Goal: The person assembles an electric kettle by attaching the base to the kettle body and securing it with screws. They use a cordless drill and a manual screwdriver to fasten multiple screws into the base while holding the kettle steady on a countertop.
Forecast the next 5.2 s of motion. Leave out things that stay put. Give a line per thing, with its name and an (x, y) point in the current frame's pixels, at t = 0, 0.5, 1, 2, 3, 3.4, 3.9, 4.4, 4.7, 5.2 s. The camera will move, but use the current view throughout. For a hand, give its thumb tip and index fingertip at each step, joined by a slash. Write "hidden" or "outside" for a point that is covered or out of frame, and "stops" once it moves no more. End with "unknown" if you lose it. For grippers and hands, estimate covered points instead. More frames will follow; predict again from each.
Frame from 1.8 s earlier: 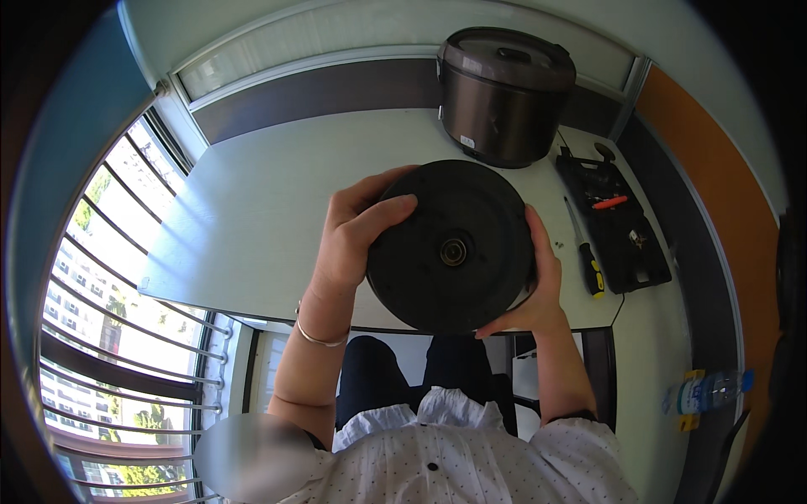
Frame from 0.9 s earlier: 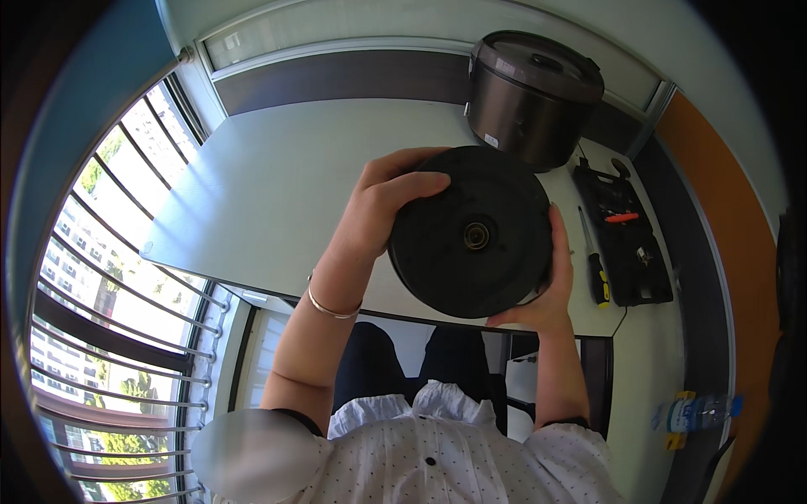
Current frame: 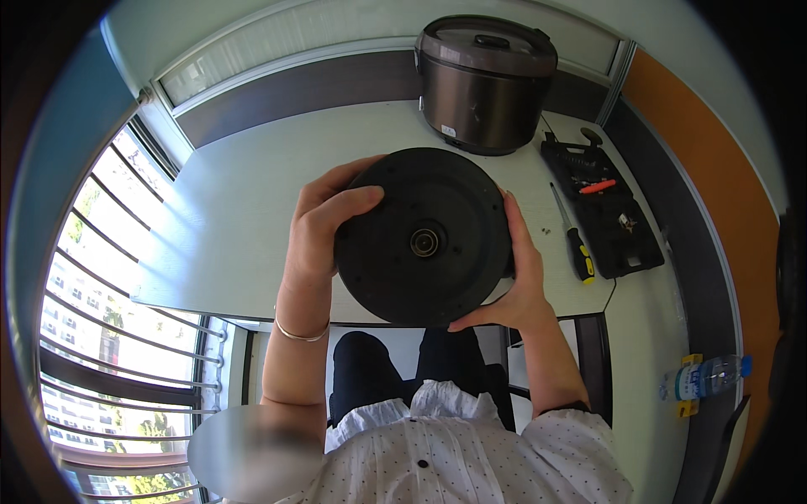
black and yellow screwdriver: (574, 239) (574, 239) (574, 239) (574, 239) (574, 239) (574, 239) (579, 239) (594, 210) (585, 220) (570, 231)
left hand: (371, 195)/(392, 157) (377, 197)/(397, 164) (379, 199)/(399, 168) (377, 200)/(401, 170) (370, 192)/(396, 162) (368, 194)/(393, 159) (363, 194)/(385, 166) (362, 193)/(385, 163) (359, 187)/(383, 162) (351, 186)/(375, 163)
right hand: (448, 329)/(503, 189) (450, 330)/(505, 189) (455, 334)/(509, 197) (455, 330)/(519, 206) (564, 227)/(563, 223) (546, 226)/(546, 222) (571, 255)/(576, 229) (592, 227)/(593, 207) (582, 235)/(583, 216) (571, 246)/(573, 237)

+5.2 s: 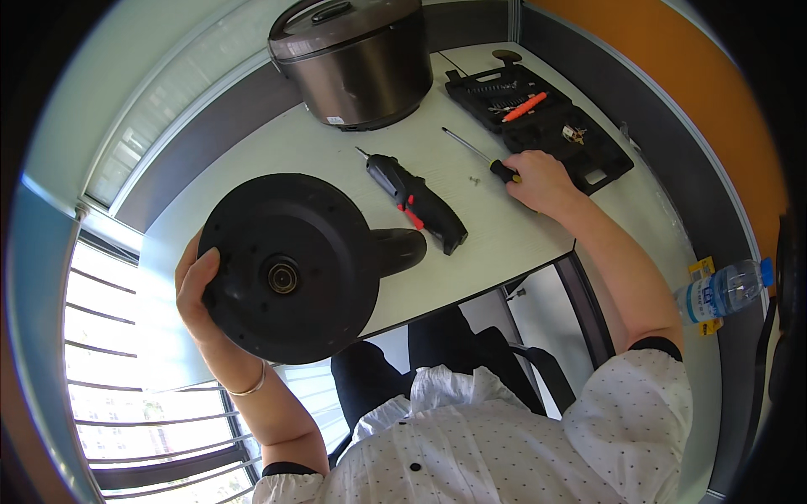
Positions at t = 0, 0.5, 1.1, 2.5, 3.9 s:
black and yellow screwdriver: (503, 171) (483, 190) stops
black and red cordless drill: (416, 199) (411, 191) (429, 155) (417, 172) (417, 172)
small silver screw: (474, 180) (474, 180) (474, 180) hidden (279, 216)
left hand: (205, 259)/(230, 215) (201, 262)/(228, 226) (202, 256)/(233, 220) (214, 260)/(232, 210) (233, 232)/(252, 198)
right hand: (513, 185)/(513, 174) (432, 237)/(425, 189) (455, 184)/(452, 159) (460, 218)/(458, 215) (285, 227)/(262, 226)

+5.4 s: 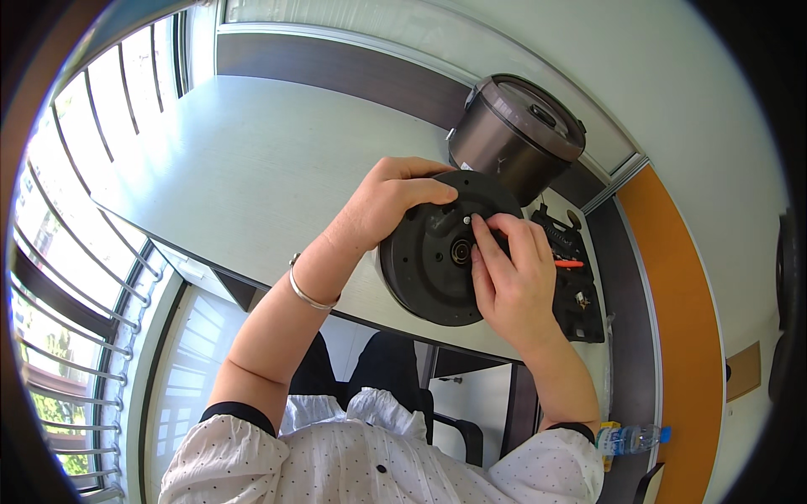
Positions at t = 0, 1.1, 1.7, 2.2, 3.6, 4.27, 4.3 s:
electric kettle with black base: (451, 248) (449, 246) (447, 242) (445, 235) (436, 234) (423, 233) (424, 234)
small silver screw: (467, 219) (463, 217) (457, 211) (445, 201) (434, 200) (418, 198) (420, 199)
left hand: (445, 191)/(457, 184) (438, 188)/(456, 183) (432, 182)/(449, 180) (415, 171)/(436, 168) (412, 187)/(422, 167) (402, 189)/(405, 161) (402, 187)/(405, 159)
right hand: (481, 253)/(478, 221) (486, 261)/(475, 222) (485, 261)/(470, 219) (569, 282)/(567, 269) (551, 292)/(549, 287) (566, 267)/(569, 262) (560, 264)/(563, 258)

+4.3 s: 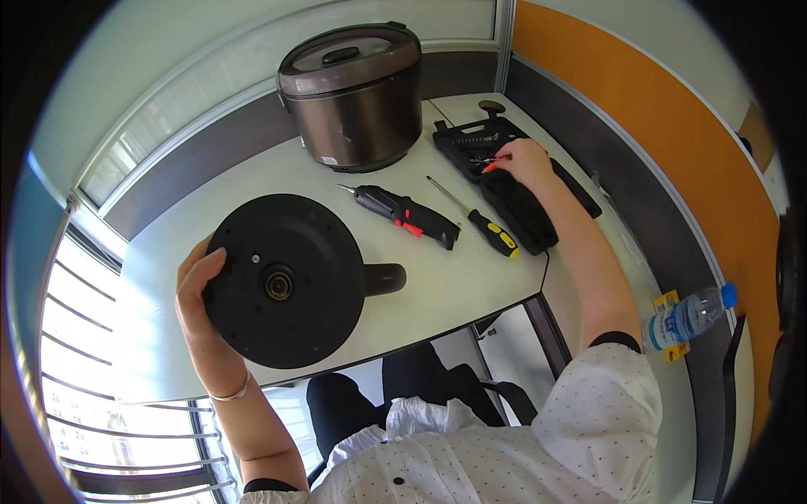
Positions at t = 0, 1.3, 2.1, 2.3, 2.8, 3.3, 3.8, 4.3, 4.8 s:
electric kettle with black base: (285, 281) (268, 283) (285, 283) (293, 275) (288, 279) stops
black and yellow screwdriver: (478, 219) (468, 221) (571, 150) (448, 192) (138, 359) (143, 359) (122, 410) (109, 449) (110, 476)
small silver screw: (256, 258) (253, 255) (268, 251) (277, 243) (274, 242) (274, 244) (272, 241) stops
left hand: (231, 266)/(215, 244) (230, 264)/(231, 231) (230, 244)/(252, 220) (235, 240)/(258, 215) (234, 241)/(256, 221) stops
right hand: (500, 164)/(498, 156) (500, 221)/(488, 221) (646, 100)/(628, 126) (697, 74)/(630, 149) (253, 180)/(324, 223) (253, 177)/(317, 225) (232, 291)/(296, 282) (244, 420)/(285, 346) (282, 455)/(286, 407)

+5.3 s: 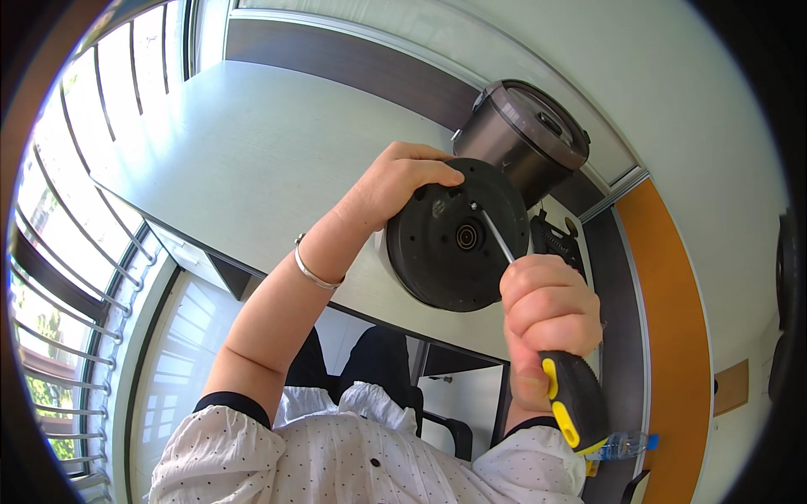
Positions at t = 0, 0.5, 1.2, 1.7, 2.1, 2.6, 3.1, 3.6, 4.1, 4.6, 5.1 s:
black and yellow screwdriver: (545, 318) (555, 310) (602, 237) (606, 258) (598, 270) (593, 264) (594, 264) (598, 256) (605, 220) (605, 219) (604, 202)
right hand: (500, 382)/(528, 338) (539, 368)/(544, 325) (622, 211)/(616, 223) (641, 258)/(633, 258) (620, 274)/(615, 270) (607, 266)/(607, 262) (581, 244)/(615, 244) (576, 225)/(602, 217) (603, 194)/(585, 192) (575, 204)/(576, 181) (587, 156)/(574, 154)

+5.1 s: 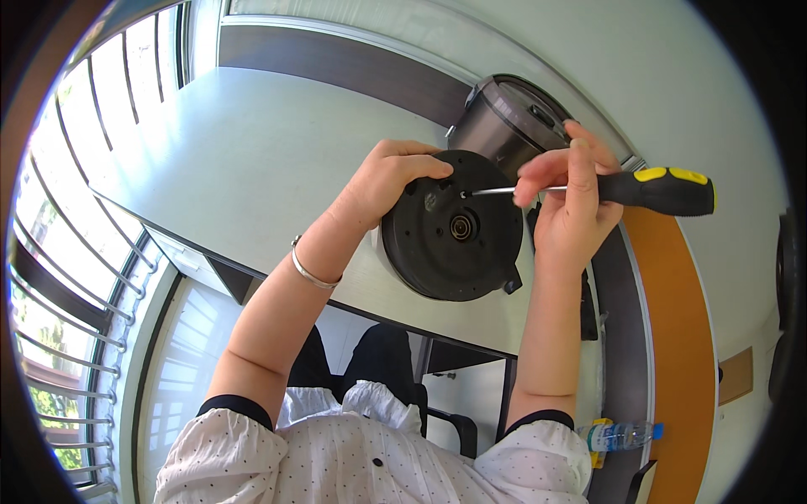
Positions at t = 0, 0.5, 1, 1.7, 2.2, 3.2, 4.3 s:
black and yellow screwdriver: (599, 189) (601, 179) (608, 190) (601, 179) (614, 230) (462, 414) (621, 248)
right hand: (580, 144)/(567, 142) (564, 171)/(554, 161) (569, 156)/(579, 133) (561, 167)/(561, 152) (557, 178)/(584, 198) (432, 428)/(448, 418) (671, 244)/(637, 233)

